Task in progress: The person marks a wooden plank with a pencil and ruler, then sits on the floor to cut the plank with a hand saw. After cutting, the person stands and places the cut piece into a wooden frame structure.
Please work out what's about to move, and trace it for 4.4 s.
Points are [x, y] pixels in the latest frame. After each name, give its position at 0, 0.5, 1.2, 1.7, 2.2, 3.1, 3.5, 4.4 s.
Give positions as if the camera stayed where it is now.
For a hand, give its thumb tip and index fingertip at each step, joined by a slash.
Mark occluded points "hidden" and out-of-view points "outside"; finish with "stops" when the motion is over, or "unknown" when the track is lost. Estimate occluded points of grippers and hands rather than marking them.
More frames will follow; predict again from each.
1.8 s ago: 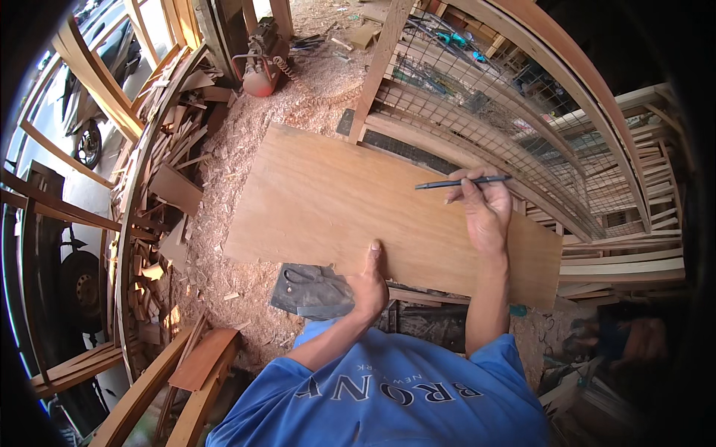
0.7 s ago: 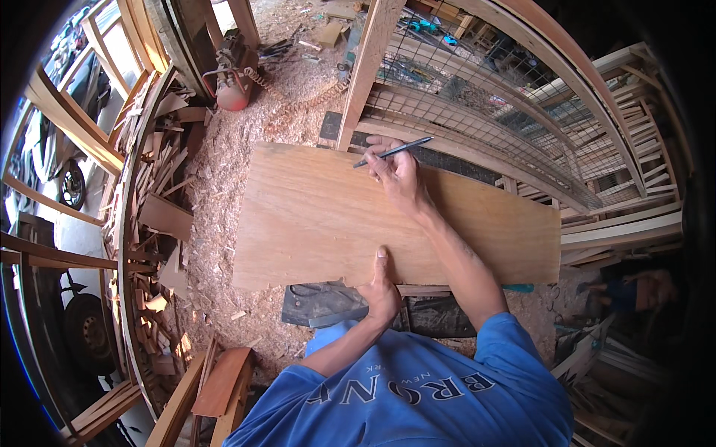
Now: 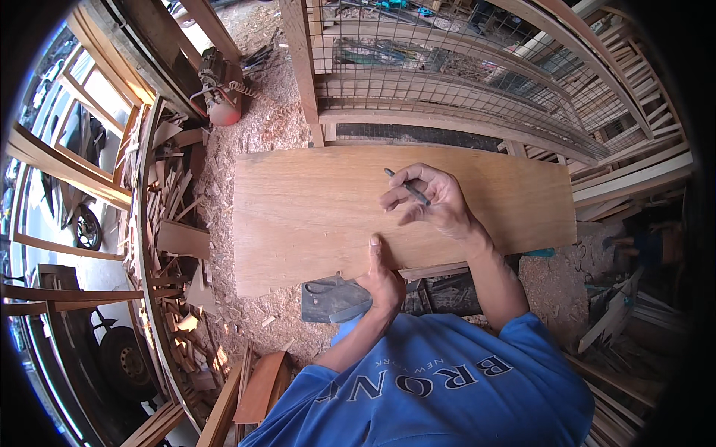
long plywood plank: [397, 212] [398, 211] [394, 210] [420, 209] [448, 208] [420, 206] [402, 206] [390, 206]
dark pencil: [407, 188] [378, 147] [371, 142] [357, 141] [569, 256] [567, 251] [390, 153] [367, 134]
left hand: [375, 238]/[364, 231] [376, 237]/[363, 233] [381, 237]/[372, 234] [370, 246]/[365, 230] [362, 247]/[353, 225] [369, 245]/[352, 233] [372, 234]/[357, 229] [380, 235]/[357, 230]
right hand: [411, 208]/[389, 177] [351, 144]/[349, 142] [341, 144]/[344, 146] [332, 142]/[338, 143] [568, 240]/[566, 236] [584, 242]/[544, 200] [352, 155]/[350, 154] [331, 142]/[335, 144]

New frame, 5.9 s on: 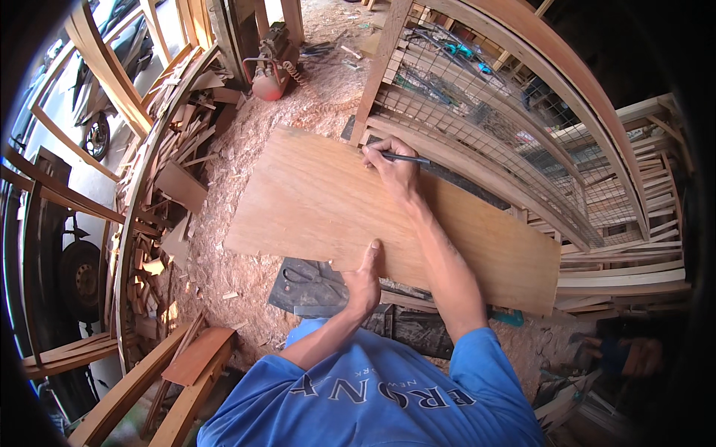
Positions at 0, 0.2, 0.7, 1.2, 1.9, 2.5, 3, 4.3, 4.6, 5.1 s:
long plywood plank: [389, 216] [400, 226] [332, 238] [230, 293] [178, 326] [181, 247] [300, 225] [501, 249] [507, 247] [515, 254]
dark pencil: [401, 158] [458, 258] [478, 362] [413, 317] [422, 335] [431, 351] [493, 375] [554, 291] [561, 296] [559, 309]
metal try square: [379, 315] [379, 315] [379, 315] [379, 315] [379, 315] [376, 324] [443, 322] [544, 228] [549, 226] [555, 244]
left hand: [378, 243]/[359, 234] [367, 249]/[348, 233] [190, 284]/[192, 273] [126, 364]/[121, 353] [104, 357]/[107, 345] [123, 231]/[133, 227] [237, 190]/[247, 181] [482, 214]/[478, 224] [476, 233]/[484, 212] [501, 219]/[492, 219]
right hand: [366, 149]/[367, 152] [431, 219]/[426, 216] [473, 351]/[478, 346] [411, 328]/[417, 323] [393, 314]/[399, 312] [414, 341]/[414, 341] [489, 346]/[485, 338] [554, 256]/[542, 252] [564, 261]/[555, 254] [560, 269]/[551, 264]

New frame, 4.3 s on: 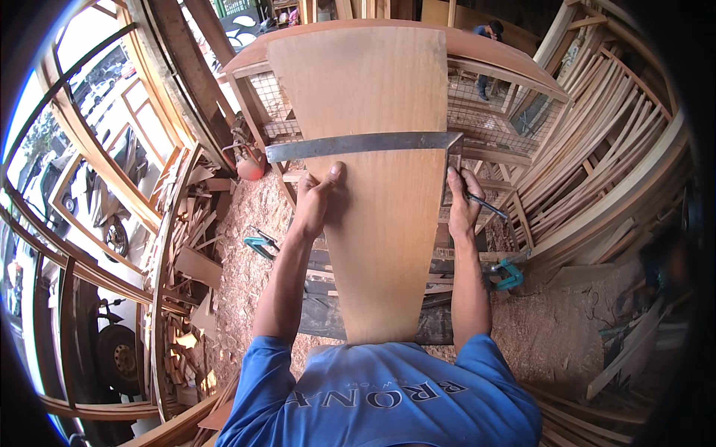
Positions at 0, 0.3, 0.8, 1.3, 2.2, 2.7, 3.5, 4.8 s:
long plywood plank: [378, 184] [393, 184] [389, 181] [378, 183] [373, 183] [369, 197] [359, 195] [177, 351]
dark pencil: [483, 205] [498, 207] [499, 218] [489, 216] [490, 214] [359, 147] [483, 149] hidden
metal try square: [375, 142] [391, 138] [387, 143] [379, 145] [371, 143] [371, 144] [354, 151] [375, 292]
left hand: [336, 163]/[345, 174] [353, 183]/[357, 167] [344, 157]/[353, 165] [338, 153]/[336, 151] [335, 150]/[336, 147] [338, 153]/[340, 152] [321, 161]/[323, 159] [96, 380]/[93, 368]
right hand: [453, 171]/[446, 178] [472, 172]/[464, 173] [466, 179]/[459, 181] [456, 179]/[449, 178] [474, 174]/[460, 173] [322, 148]/[329, 145] [451, 135]/[449, 139] [411, 320]/[409, 322]

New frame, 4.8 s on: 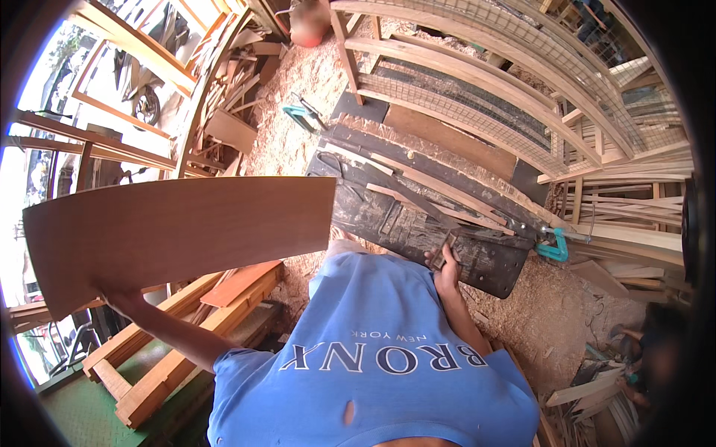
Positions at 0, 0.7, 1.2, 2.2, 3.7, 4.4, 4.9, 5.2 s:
long plywood plank: [185, 232] [140, 251] [130, 186] outside outside outside outside outside
metal try square: [420, 201] [377, 172] [375, 173] hidden hidden hidden hidden hidden
left hand: [95, 280]/[94, 265] [103, 277]/[100, 277] [118, 212]/[123, 214] outside outside outside outside outside
right hand: [446, 245]/[442, 245] [410, 198]/[421, 205] [333, 216]/[338, 210] [263, 19]/[273, 19] outside outside outside outside

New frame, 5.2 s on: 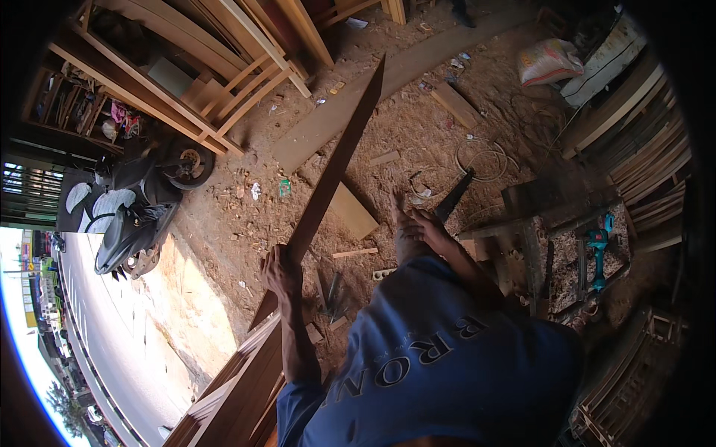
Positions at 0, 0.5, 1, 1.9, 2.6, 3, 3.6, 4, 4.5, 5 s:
long plywood plank: [327, 184] [382, 90] [401, 74] [359, 160] [368, 197] [369, 200] [367, 205] [368, 208] [381, 204] [388, 199]
dark pencil: hidden hidden [377, 81] [330, 154] [328, 181] hidden hidden hidden hidden hidden
thick wooden block: [351, 210] [351, 210] [351, 210] [351, 210] [351, 210] [350, 208] [347, 199] [344, 201] [355, 192] [360, 188]
left hand: [285, 253]/[285, 251] [330, 106]/[334, 103] [351, 65]/[364, 55] [372, 113]/[377, 127] [374, 172]/[375, 184] [377, 178]/[374, 189] [380, 178]/[378, 191] [384, 176]/[379, 190] [399, 166]/[393, 179] [405, 160]/[398, 171]
right hand: [414, 210]/[406, 213] [420, 93]/[417, 97] [392, 75]/[392, 76] [338, 163]/[342, 161] [336, 185]/[328, 180] [321, 191]/[315, 197] [326, 190]/[320, 199] [327, 189]/[321, 202] [346, 175]/[346, 192] [350, 172]/[354, 187]

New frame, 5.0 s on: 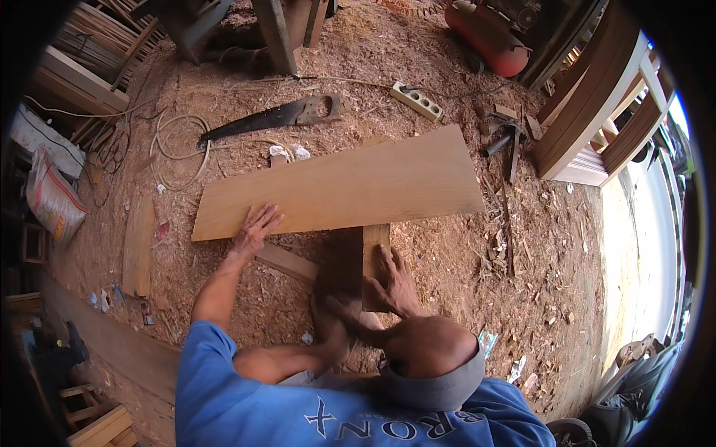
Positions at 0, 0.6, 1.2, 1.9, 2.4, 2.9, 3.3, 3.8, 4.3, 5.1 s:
long plywood plank: [341, 188] [349, 224] [350, 232] [351, 227] [363, 221] [371, 211] [372, 215] [332, 213] [355, 218] [352, 216]
hand saw with wooden handle: [274, 116] [274, 116] [274, 116] [287, 107] [519, 283] [546, 323] [467, 277] [445, 271] [449, 264] [435, 261]
left hand: [259, 229]/[284, 215] [289, 267]/[311, 260] [298, 268]/[315, 261] [303, 276]/[308, 257] [317, 202]/[318, 189] [366, 173]/[358, 157] [387, 175]/[374, 170] [378, 172]/[369, 172] [385, 175]/[369, 175] [411, 170]/[406, 164]
right hand: [367, 281]/[384, 245] [395, 282]/[406, 275] [349, 139]/[352, 135] [317, 115]/[328, 121] [532, 371]/[530, 320] [513, 422]/[521, 389] [459, 379]/[466, 369] [448, 354]/[456, 347] [444, 337]/[454, 326] [430, 336]/[433, 339]

